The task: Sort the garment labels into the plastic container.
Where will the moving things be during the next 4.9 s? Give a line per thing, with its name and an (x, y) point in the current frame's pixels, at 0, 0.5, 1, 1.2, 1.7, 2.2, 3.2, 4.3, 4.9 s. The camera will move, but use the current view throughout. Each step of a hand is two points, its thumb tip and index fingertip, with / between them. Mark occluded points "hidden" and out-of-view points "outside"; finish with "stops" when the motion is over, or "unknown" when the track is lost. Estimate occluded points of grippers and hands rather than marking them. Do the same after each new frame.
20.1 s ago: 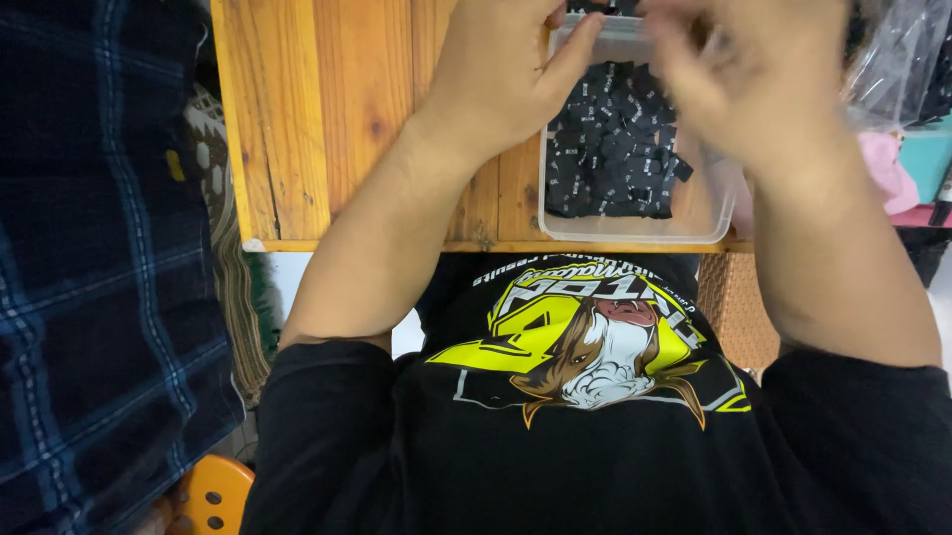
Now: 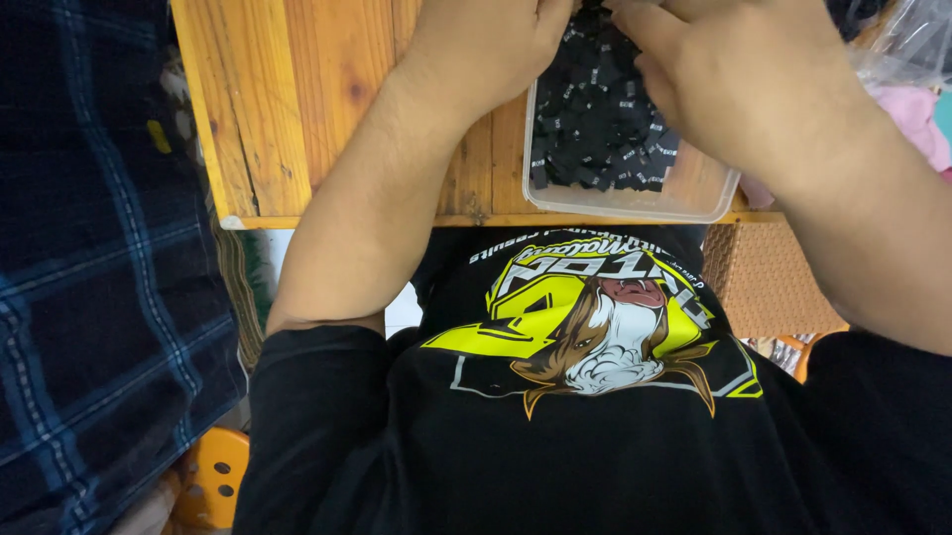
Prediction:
pile of black garment labels: (598, 111) (598, 111) (598, 111) (598, 111) (590, 106) (605, 105) (582, 113) (591, 98) (585, 89)
right hand: (664, 37)/(629, 4) (694, 30)/(680, 14) outside (742, 32)/(720, 0) (639, 141)/(615, 68) (677, 63)/(611, 25) (624, 102)/(592, 95) (610, 161)/(636, 138) (543, 148)/(539, 99)

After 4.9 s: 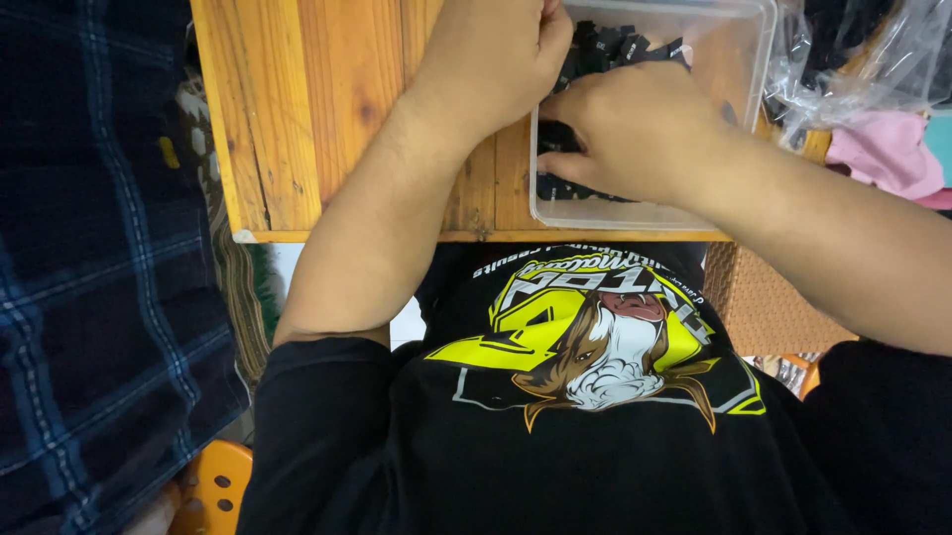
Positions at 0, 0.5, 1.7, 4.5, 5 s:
pile of black garment labels: (585, 107) (585, 112) (586, 132) (586, 121) (600, 121)
right hand: (545, 163)/(540, 117) (557, 133)/(543, 115) (581, 125)/(559, 105) (669, 142)/(606, 124) (644, 138)/(665, 126)

